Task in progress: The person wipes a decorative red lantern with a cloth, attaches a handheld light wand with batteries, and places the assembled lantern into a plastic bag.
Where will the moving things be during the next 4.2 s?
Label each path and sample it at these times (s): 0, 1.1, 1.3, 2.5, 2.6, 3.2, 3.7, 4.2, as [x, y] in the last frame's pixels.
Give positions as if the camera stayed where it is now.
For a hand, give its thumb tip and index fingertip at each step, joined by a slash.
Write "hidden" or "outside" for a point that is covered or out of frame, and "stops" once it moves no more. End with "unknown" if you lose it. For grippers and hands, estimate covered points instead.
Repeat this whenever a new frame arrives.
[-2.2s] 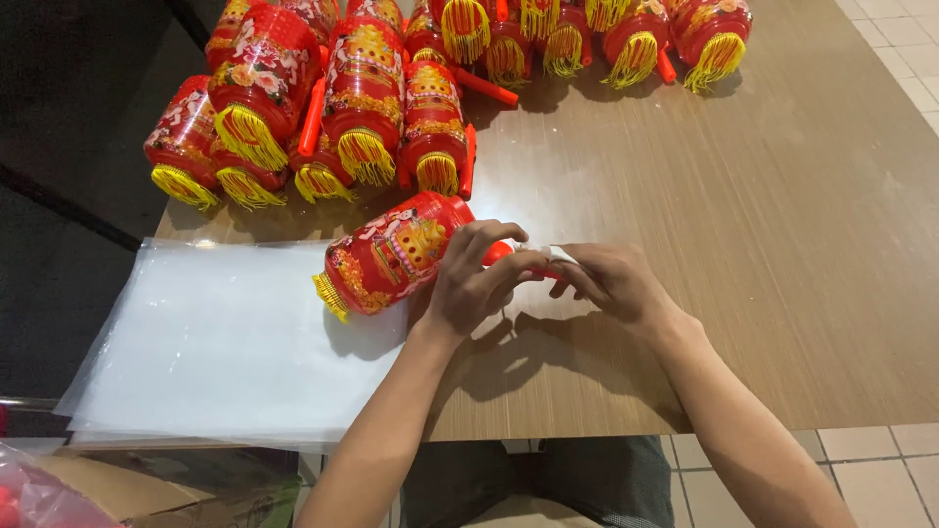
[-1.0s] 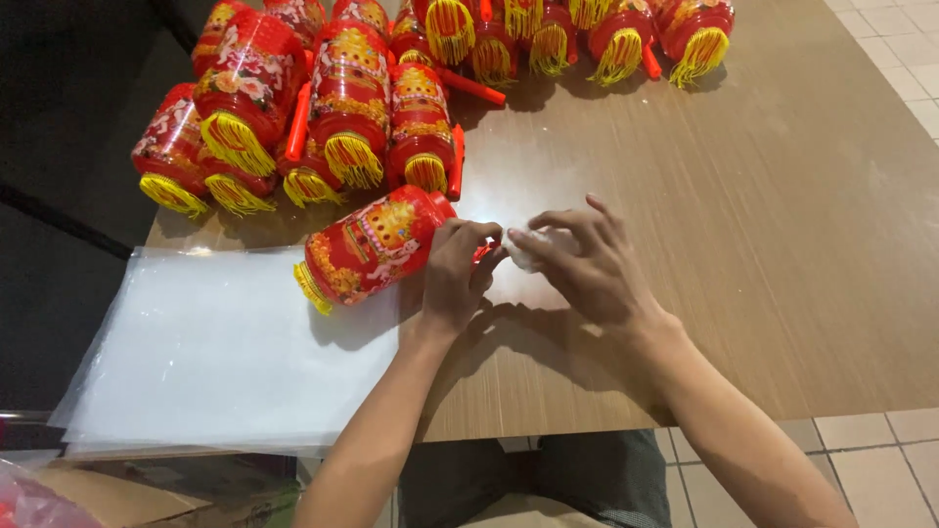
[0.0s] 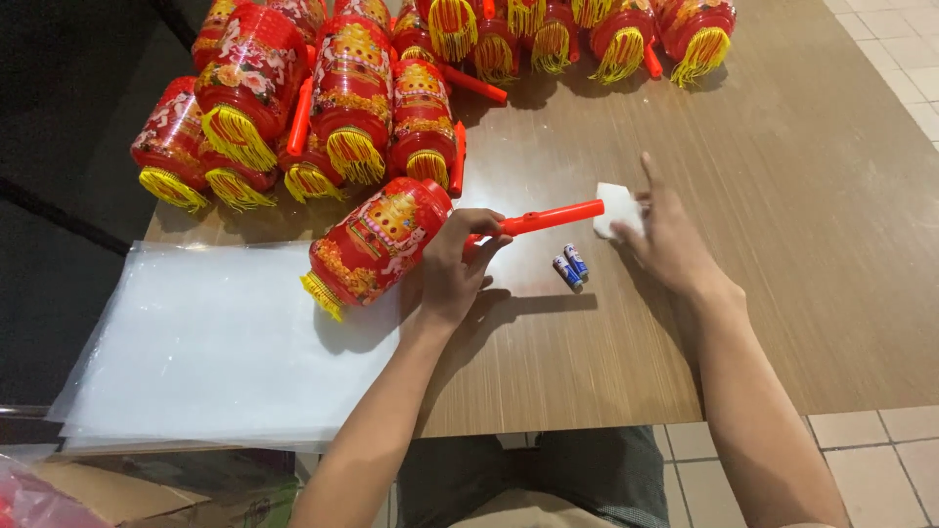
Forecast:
red wand handle tube: [560, 216] [559, 258] [564, 252] [561, 249] [562, 250] [561, 250] [583, 227] [581, 237]
left hand: [511, 237]/[500, 229] [537, 272]/[514, 261] [537, 269]/[516, 255] [529, 263]/[509, 253] [527, 262]/[511, 252] [527, 263]/[512, 251] [526, 262]/[508, 250] [526, 271]/[525, 251]
right hand: [614, 217]/[648, 156] [570, 263]/[561, 244] [573, 251]/[555, 229] [558, 262]/[554, 240] [561, 261]/[560, 242] [560, 256]/[555, 243] [570, 246]/[577, 222] [578, 228]/[607, 197]

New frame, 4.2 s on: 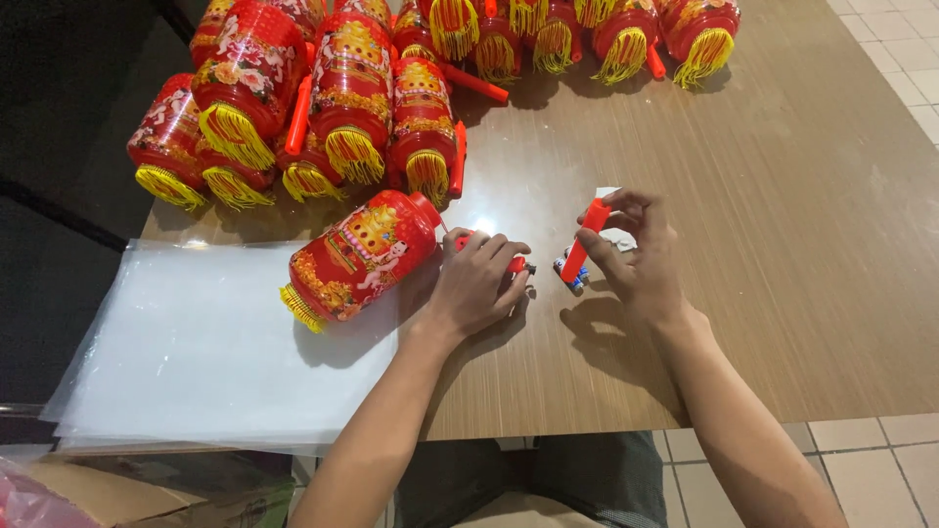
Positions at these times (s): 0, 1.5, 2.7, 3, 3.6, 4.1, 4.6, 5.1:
red lantern with yellow tassel: [362, 255] [362, 255] [362, 255] [362, 255] [362, 255] [362, 255] [362, 255] [381, 266]
red wand handle tube: [584, 241] [530, 247] [526, 248] [531, 249] [531, 250] [540, 253] [618, 227] [603, 229]
blue and white battery: [568, 277] [568, 277] [567, 276] [574, 241] [571, 224] hidden hidden hidden
left hand: [528, 274]/[527, 254] [534, 261]/[538, 228] [536, 267]/[533, 226] [536, 267]/[537, 229] [536, 268]/[536, 229] [556, 293]/[529, 214] [524, 267]/[532, 255] [521, 252]/[532, 231]
right hand: [581, 232]/[610, 201] [573, 252]/[571, 243] [550, 253]/[562, 238] [573, 226]/[573, 215] [586, 221]/[587, 205] [557, 250]/[575, 202] [641, 199]/[638, 174] [614, 209]/[596, 197]

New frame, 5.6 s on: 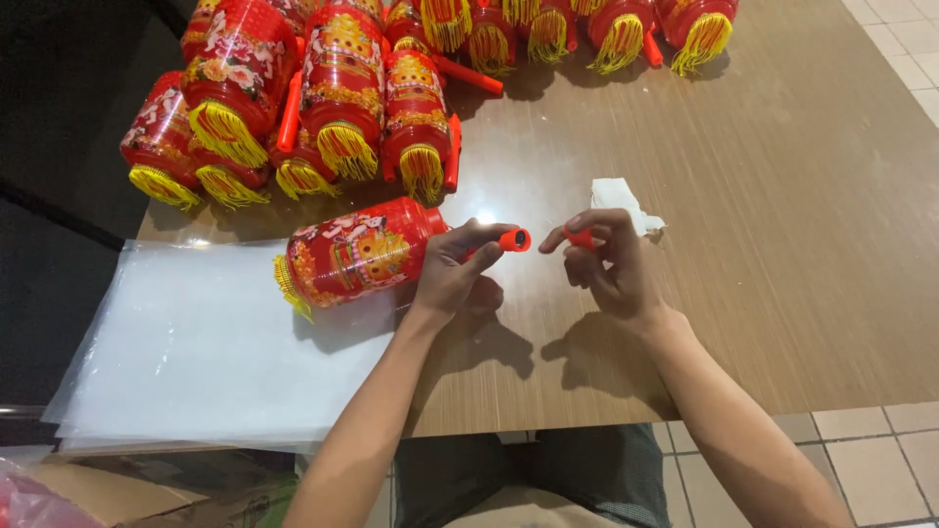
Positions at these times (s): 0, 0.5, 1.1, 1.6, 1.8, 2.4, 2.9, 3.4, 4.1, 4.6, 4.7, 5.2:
red wand handle tube: [582, 239] [577, 260] [564, 260] [560, 263] [557, 260] [586, 247] [585, 248] [583, 246] [587, 246] [587, 251] [587, 251] [592, 243]
blue and white battery: hidden [555, 248] [540, 248] [533, 253] [532, 251] [562, 237] [561, 240] [565, 235] [567, 235] [569, 245] [568, 244] [575, 235]
left hand: [502, 240]/[510, 225] [522, 263]/[525, 235] [527, 269]/[520, 240] [519, 275]/[509, 255] [530, 273]/[522, 252] [508, 244]/[519, 236] [524, 251]/[529, 230] [516, 246]/[521, 228] stops
right hand: [568, 244]/[573, 227] [537, 265]/[543, 236] [529, 264]/[534, 238] [526, 276]/[527, 245] [537, 270]/[534, 245] [547, 248]/[549, 217] [541, 255]/[545, 225] [546, 251]/[551, 229] [553, 255]/[551, 231] [552, 270]/[553, 250] [550, 272]/[551, 249] [553, 253]/[548, 243]

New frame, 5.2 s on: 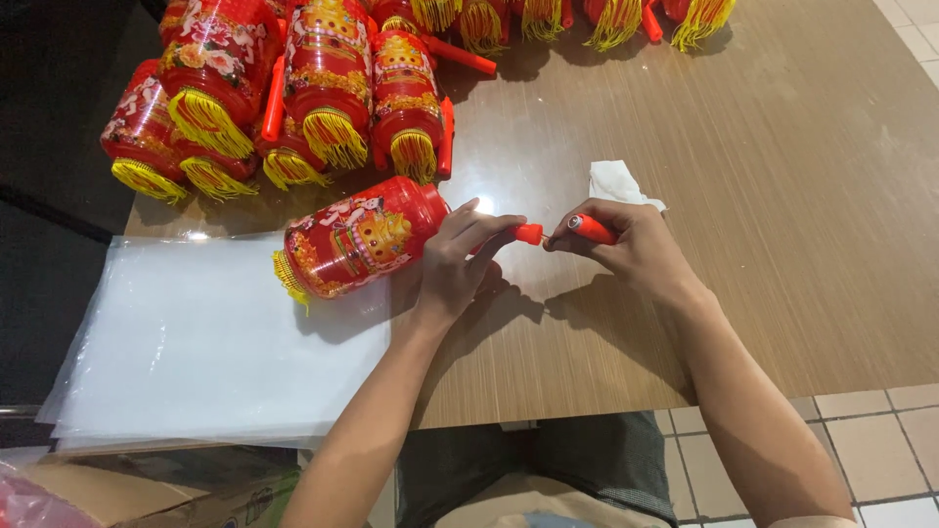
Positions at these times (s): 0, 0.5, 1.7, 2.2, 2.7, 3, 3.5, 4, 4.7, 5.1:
red wand handle tube: [593, 229] [598, 224] [584, 221] [585, 234] [568, 245] [562, 245] [559, 247] stops
blue and white battery: [575, 221] [582, 213] [563, 206] [539, 230] hidden hidden hidden hidden hidden hidden
left hand: [509, 233]/[521, 219] [517, 243]/[525, 222] [520, 237]/[527, 219] [516, 235]/[524, 216] [523, 241]/[524, 221] [514, 242]/[522, 220] [515, 240]/[524, 221] [518, 242]/[527, 227] [526, 248]/[528, 224] [523, 249]/[527, 224]
right hand: [552, 240]/[547, 231] [563, 240]/[554, 230] [562, 224]/[551, 195] [559, 244]/[562, 222] [549, 254]/[548, 239] [542, 252]/[543, 236] [540, 252]/[541, 240] [538, 256]/[539, 248] [543, 266]/[544, 241] [533, 259]/[545, 237]

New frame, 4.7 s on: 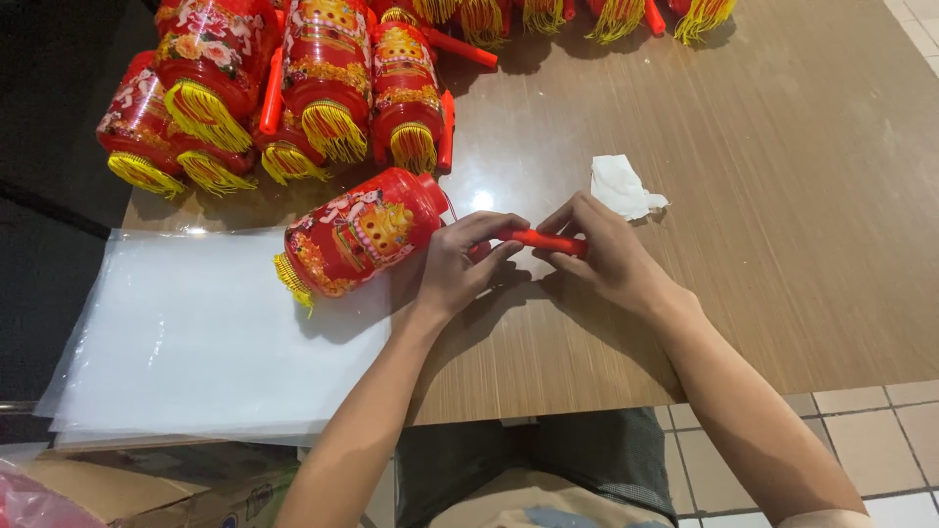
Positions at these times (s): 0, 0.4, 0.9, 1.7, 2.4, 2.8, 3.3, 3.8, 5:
left hand: [526, 243]/[528, 219] [524, 244]/[528, 218] [514, 234]/[516, 209] [516, 234]/[516, 208] [513, 229]/[513, 207] [516, 230]/[514, 208] [515, 234]/[513, 211] [513, 237]/[515, 215] [521, 256]/[525, 245]
right hand: [544, 262]/[544, 236] [534, 254]/[546, 232] [552, 241]/[539, 203] [550, 225]/[550, 225] [545, 236]/[552, 212] [544, 240]/[548, 204] [544, 238]/[549, 218] [545, 245]/[546, 218] [539, 264]/[532, 266]

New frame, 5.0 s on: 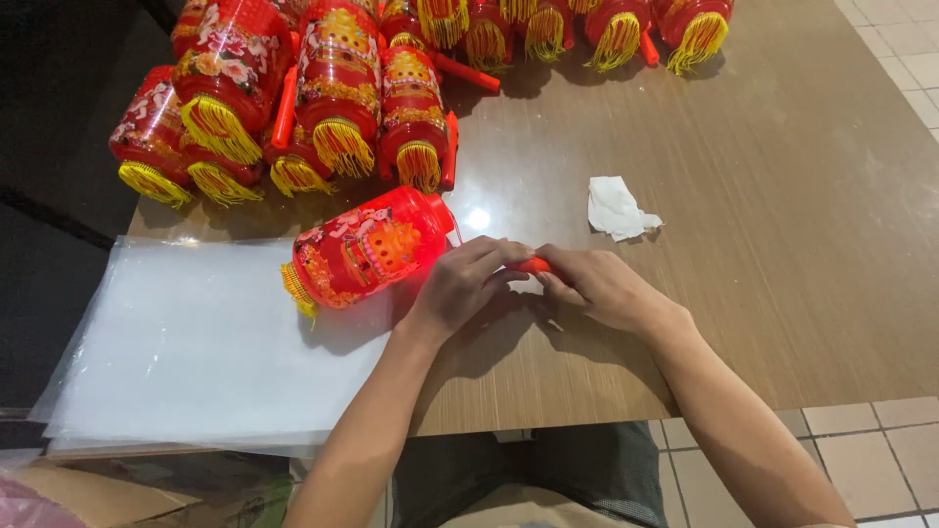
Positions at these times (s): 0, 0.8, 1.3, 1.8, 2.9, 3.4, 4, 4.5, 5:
red lantern with yellow tassel: [370, 246] [370, 246] [445, 203] [492, 204] stops
red wand handle tube: [544, 267] [565, 240] [626, 189] [619, 195] [607, 199] [601, 199] [597, 201] stops
left hand: [522, 270]/[526, 259] [499, 259]/[469, 149] [473, 241]/[406, 140] [451, 188]/[489, 182] [441, 209]/[488, 199] [430, 191]/[491, 191] stops
right hand: [538, 278]/[531, 280] [554, 240]/[533, 229] [627, 192]/[599, 190] [632, 186]/[600, 183] [617, 189]/[585, 192] [610, 192]/[579, 194] [605, 194]/[576, 197] stops

